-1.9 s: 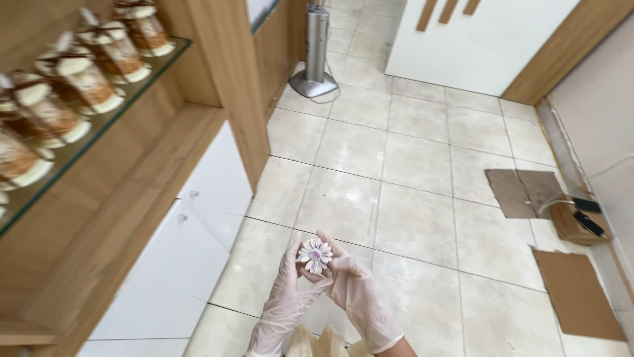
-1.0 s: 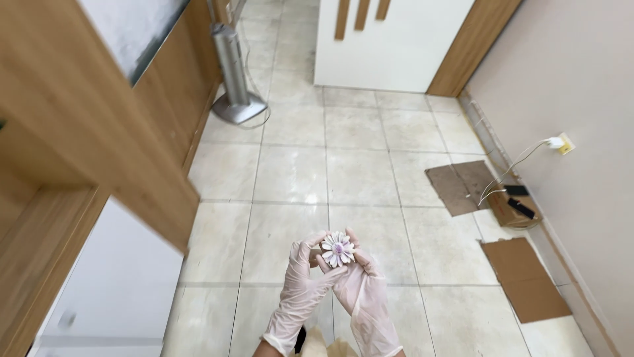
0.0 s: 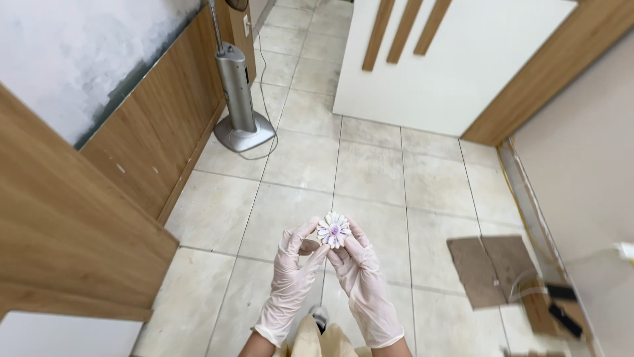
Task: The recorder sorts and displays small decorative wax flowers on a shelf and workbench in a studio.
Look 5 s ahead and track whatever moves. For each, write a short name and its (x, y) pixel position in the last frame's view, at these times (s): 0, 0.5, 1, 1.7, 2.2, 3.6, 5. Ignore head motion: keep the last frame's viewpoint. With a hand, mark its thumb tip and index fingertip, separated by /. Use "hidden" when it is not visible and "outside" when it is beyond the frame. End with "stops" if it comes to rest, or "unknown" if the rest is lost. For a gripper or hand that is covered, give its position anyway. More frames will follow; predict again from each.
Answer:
white and purple wax daisy: (334, 230) (354, 144) (348, 89) (353, 3) outside outside outside
left hand: (327, 250)/(315, 220) (362, 159)/(342, 135) (361, 99)/(342, 80) (363, 7)/outside outside outside outside
right hand: (352, 238)/(346, 219) (368, 147)/(363, 141) (367, 93)/(359, 88) outside/(360, 1) outside outside outside

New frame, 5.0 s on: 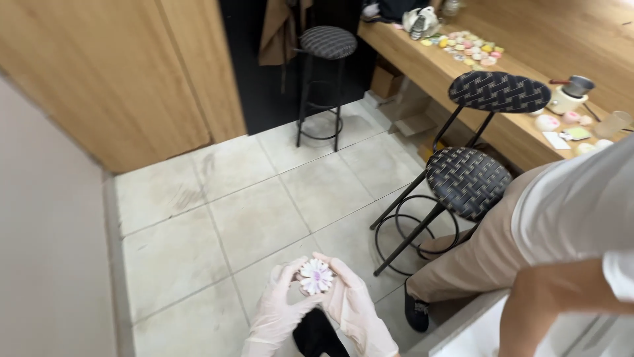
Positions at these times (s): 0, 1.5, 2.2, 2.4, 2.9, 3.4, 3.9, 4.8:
white and purple wax daisy: (316, 276) (386, 91) (466, 57) (485, 45) (492, 47) (484, 72) (477, 82) (420, 61)
left hand: (322, 299)/(305, 261) (383, 85)/(384, 78) (449, 49)/(450, 48) (470, 39)/(472, 37) (467, 35)/(466, 36) (469, 61)/(472, 54) (467, 76)/(473, 64) (465, 32)/(462, 32)
right hand: (335, 260)/(315, 257) (392, 87)/(395, 86) (471, 57)/(473, 57) (491, 47)/(492, 46) (495, 52)/(496, 54) (486, 75)/(491, 78) (480, 83)/(484, 86) (482, 63)/(479, 66)

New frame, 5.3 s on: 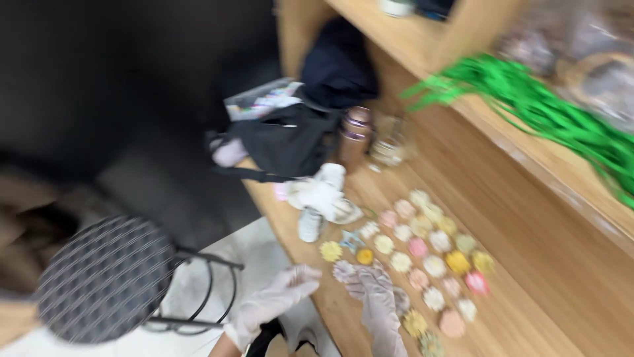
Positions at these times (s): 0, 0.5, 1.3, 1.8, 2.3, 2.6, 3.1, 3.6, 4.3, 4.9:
left hand: (312, 285)/(317, 276) (159, 323)/(171, 306) outside unknown
right hand: (363, 273)/(356, 270) (248, 262)/(242, 259) outside unknown

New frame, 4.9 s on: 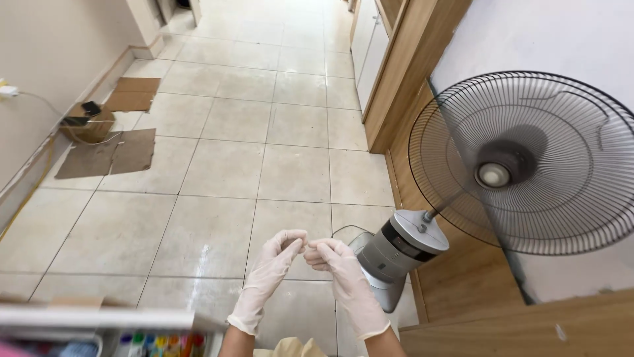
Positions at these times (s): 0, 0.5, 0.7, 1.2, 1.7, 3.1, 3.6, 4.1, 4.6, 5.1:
left hand: (301, 243)/(305, 237) (289, 140)/(290, 138) (285, 120)/(285, 120) (280, 72)/(282, 73) (271, 22)/(275, 25) outside outside outside outside outside
right hand: (321, 246)/(312, 247) (306, 144)/(299, 148) (310, 119)/(304, 123) (308, 79)/(303, 84) (297, 31)/(294, 37) outside outside outside outside outside

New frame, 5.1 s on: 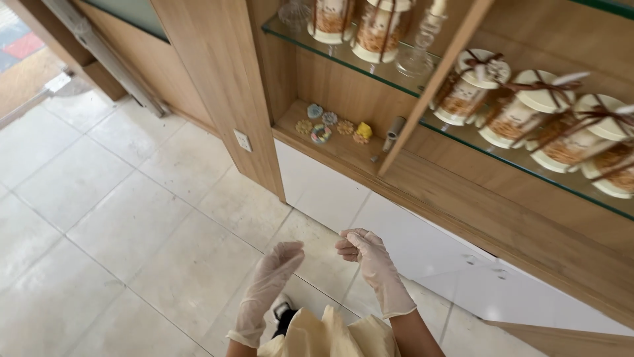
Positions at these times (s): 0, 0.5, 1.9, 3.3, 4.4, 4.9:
golden yellow wax daisy: (303, 127) (303, 127) (325, 114) (335, 220) outside outside
left hand: (301, 259)/(302, 250) (301, 229)/(301, 218) (324, 139)/(329, 118) (326, 259)/(363, 238) outside outside
right hand: (354, 234)/(345, 236) (349, 219)/(340, 219) (360, 170)/(354, 171) (355, 259)/(353, 239) outside outside

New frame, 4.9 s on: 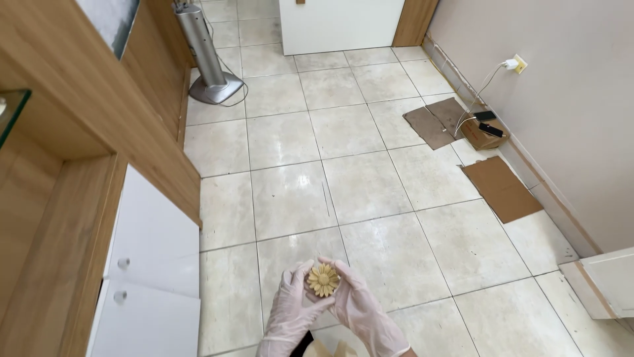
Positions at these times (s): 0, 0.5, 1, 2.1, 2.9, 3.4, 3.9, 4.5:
golden yellow wax daisy: (323, 280) (293, 181) (318, 125) (301, 63) (271, 2) outside outside outside
left hand: (335, 302)/(309, 256) (299, 199)/(283, 166) (324, 136)/(306, 113) (303, 64)/(293, 57) outside outside outside outside
right hand: (339, 262)/(318, 260) (309, 171)/(292, 167) (332, 113)/(318, 113) (311, 57)/(301, 60) (279, 2)/(273, 7) outside outside outside

